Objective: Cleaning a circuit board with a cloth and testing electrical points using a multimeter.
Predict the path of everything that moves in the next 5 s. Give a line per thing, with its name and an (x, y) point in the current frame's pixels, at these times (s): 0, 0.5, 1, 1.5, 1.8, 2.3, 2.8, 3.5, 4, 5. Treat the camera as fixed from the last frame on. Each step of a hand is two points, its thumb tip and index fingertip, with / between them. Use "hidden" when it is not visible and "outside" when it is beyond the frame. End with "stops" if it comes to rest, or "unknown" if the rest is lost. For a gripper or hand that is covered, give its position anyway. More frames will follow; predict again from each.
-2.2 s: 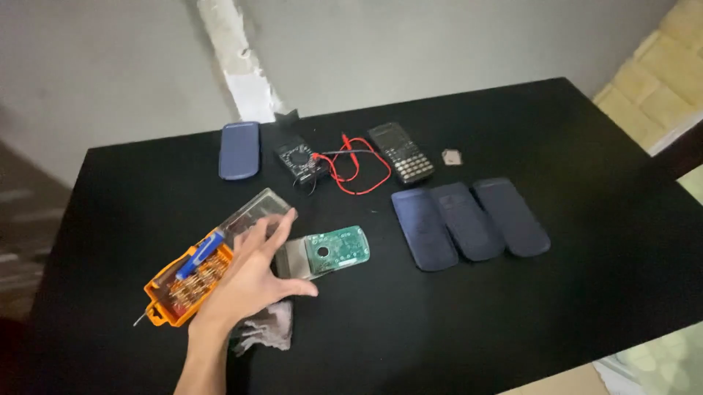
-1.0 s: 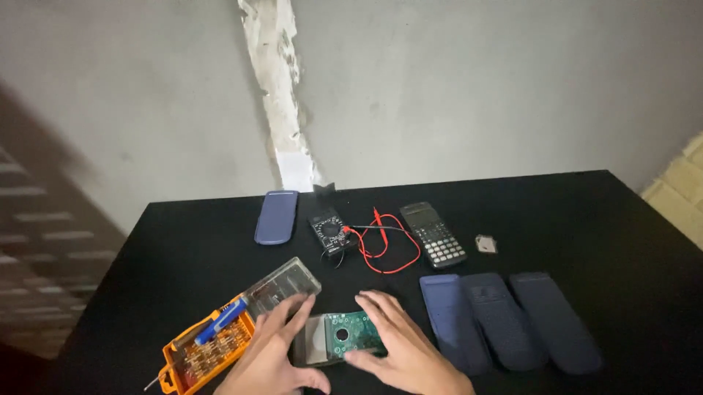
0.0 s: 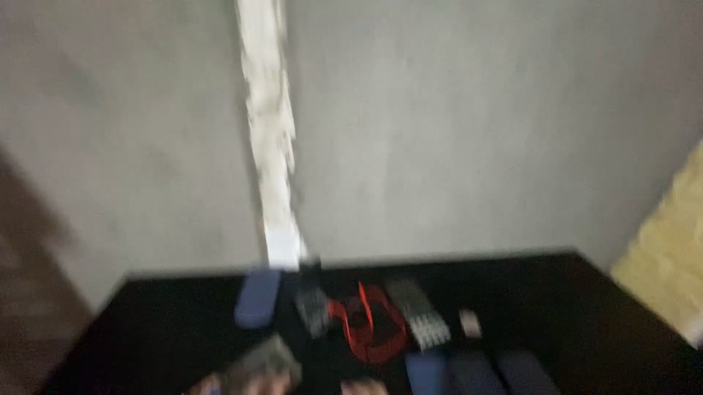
small grey-pink cloth: outside outside outside outside outside outside outside outside (223, 390) outside
left hand: outside/(279, 368) outside/(271, 391) outside outside outside outside outside outside (231, 386)/(235, 377) outside
right hand: outside/(335, 373) outside outside outside/(367, 383) outside/(370, 383) outside/(368, 386) outside/(368, 391) outside outside outside

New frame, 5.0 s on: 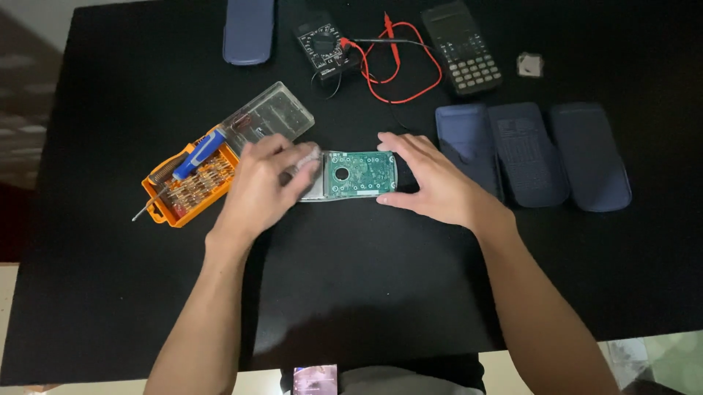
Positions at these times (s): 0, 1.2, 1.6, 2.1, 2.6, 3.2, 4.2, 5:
opened calculator with green circuit board: (345, 176) (348, 174) (358, 174) (363, 174) (374, 173) (339, 175) (338, 176) (342, 191)
small grey-pink cloth: (308, 160) (328, 171) (342, 172) (359, 172) (366, 173) (267, 167) (286, 176) (286, 176)
left hand: (314, 165)/(315, 153) (334, 172)/(335, 165) (345, 172)/(345, 169) (350, 189)/(357, 175) (363, 190)/(360, 184) (267, 183)/(275, 168) (322, 207)/(316, 159) (300, 188)/(295, 151)
right hand: (383, 201)/(375, 145) (382, 200)/(375, 142) (383, 199)/(374, 144) (384, 198)/(374, 143) (383, 198)/(374, 142) (391, 205)/(383, 144) (389, 200)/(386, 155) (377, 215)/(374, 207)

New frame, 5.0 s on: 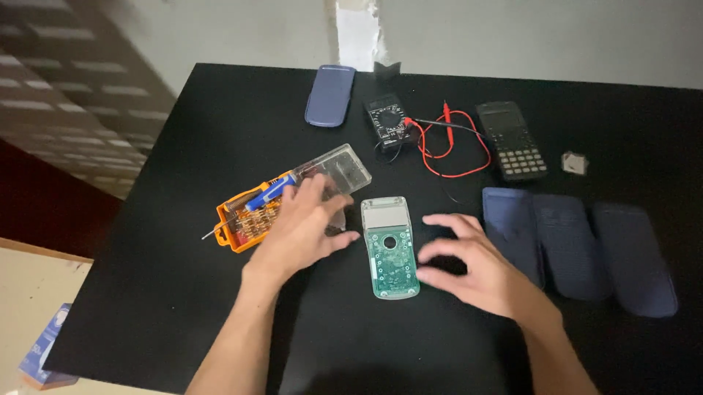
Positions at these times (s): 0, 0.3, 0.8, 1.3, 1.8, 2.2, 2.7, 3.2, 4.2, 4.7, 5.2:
opened calculator with green circuit board: (390, 248) (387, 249) (406, 246) (407, 245) (408, 244) (410, 245) stops
small grey-pink cloth: (335, 221) (336, 215) (390, 210) (394, 211) (356, 207) (321, 204) (371, 216) hidden hidden hidden hidden
left hand: (351, 239)/(352, 205) (332, 234)/(337, 214) (382, 221)/(386, 218) (386, 223)/(384, 220) (385, 224)/(387, 216) (336, 206)/(345, 205) (370, 218)/(380, 213) (385, 223)/(385, 218) stops
right hand: (420, 277)/(417, 268) (376, 249)/(408, 206) (395, 265)/(425, 211) (396, 262)/(424, 212) (395, 261)/(426, 209) (399, 263)/(429, 209) (403, 263)/(426, 202) stops

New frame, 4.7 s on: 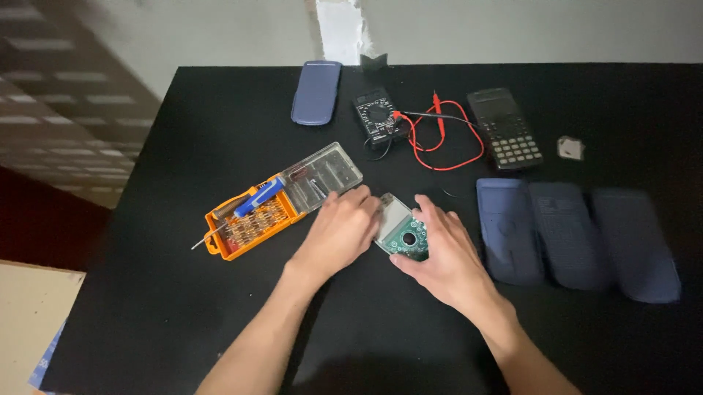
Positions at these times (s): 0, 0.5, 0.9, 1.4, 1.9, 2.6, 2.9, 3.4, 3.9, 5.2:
opened calculator with green circuit board: (409, 238) (422, 239) (426, 240) (428, 239) (433, 240) (434, 245) (446, 240) (427, 280) stops
small grey-pink cloth: hidden hidden hidden hidden hidden (366, 216) (316, 221) (321, 258) (321, 258) (386, 234)
small black battery: (317, 190) (317, 190) (317, 190) (317, 190) (317, 190) (317, 190) hidden hidden hidden (386, 220)
left hand: (374, 218)/(372, 216) (377, 220)/(373, 214) (377, 218)/(378, 210) (373, 217)/(378, 209) (377, 216)/(373, 211) (368, 223)/(366, 215) (326, 231)/(332, 221) (310, 191)/(301, 190) (322, 201)/(314, 189) (394, 234)/(375, 218)
right hand: (396, 260)/(417, 198) (398, 259)/(419, 197) (398, 258)/(418, 197) (398, 260)/(419, 198) (399, 258)/(419, 199) (398, 259)/(419, 198) (399, 254)/(427, 195) (408, 230)/(428, 206) (415, 228)/(422, 213) (406, 227)/(391, 204)

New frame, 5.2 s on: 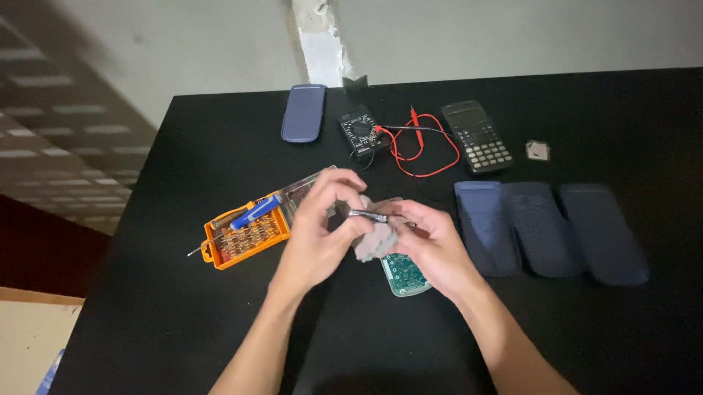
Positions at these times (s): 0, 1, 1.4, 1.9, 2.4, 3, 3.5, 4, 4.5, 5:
small grey-pink cloth: (375, 236) (374, 254) (401, 274) (389, 246) (391, 252) (383, 253) (378, 260) (373, 247) (372, 265) (395, 242)
small black battery: (369, 215) (330, 203) (377, 234) (377, 219) (394, 221) hidden hidden hidden (389, 243) (396, 220)
left hand: (377, 227)/(360, 215) (325, 199)/(326, 205) (378, 234)/(367, 229) (377, 219)/(363, 224) (360, 219)/(364, 208) (389, 251)/(386, 234) (381, 252)/(374, 257) (376, 248)/(370, 248) (377, 255)/(365, 247) (340, 220)/(344, 207)
right hand: (392, 227)/(377, 206) (388, 234)/(379, 231) (403, 219)/(406, 208) (396, 248)/(386, 210) (409, 240)/(395, 201) (413, 252)/(402, 243) (409, 251)/(412, 255) (411, 236)/(410, 251) (389, 261)/(398, 242) (396, 242)/(408, 226)

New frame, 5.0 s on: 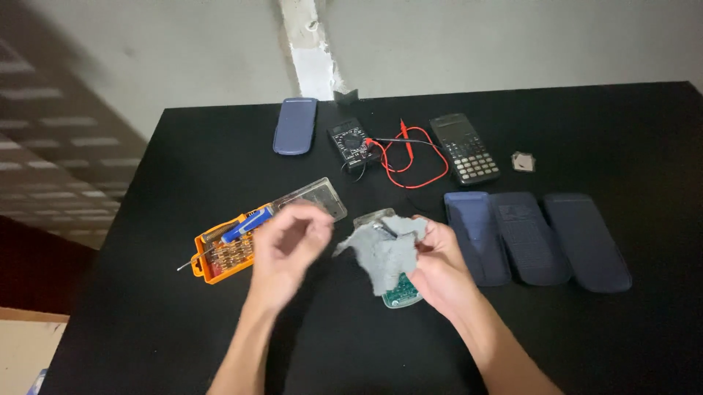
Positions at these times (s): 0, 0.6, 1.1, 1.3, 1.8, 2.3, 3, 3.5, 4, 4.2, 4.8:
opened calculator with green circuit board: (401, 290) (401, 290) (401, 290) (401, 290) (372, 265) (376, 286) stops
small grey-pink cloth: (384, 251) (376, 270) (329, 260) (341, 272) stops
small black battery: (386, 229) (364, 249) (310, 201) (320, 207) (337, 221) (347, 222) (369, 237) (373, 238) (373, 237) (375, 237) (379, 236)
left hand: (330, 230)/(334, 217) (359, 239)/(363, 252) (300, 209)/(305, 202) (314, 213)/(317, 207) (338, 229)/(340, 221) (348, 230)/(354, 221) (357, 240)/(362, 237) (364, 241)/(365, 243) (362, 244)/(367, 250) (361, 243)/(371, 247) (365, 245)/(364, 248)
right hand: (386, 251)/(397, 236) (384, 262)/(374, 256) (342, 299)/(306, 282) (374, 255)/(381, 225) (358, 289)/(386, 233) (396, 245)/(393, 228) (389, 247)/(380, 235) (388, 248)/(377, 232) (380, 248)/(374, 231) (382, 249)/(375, 229) (385, 245)/(382, 220)

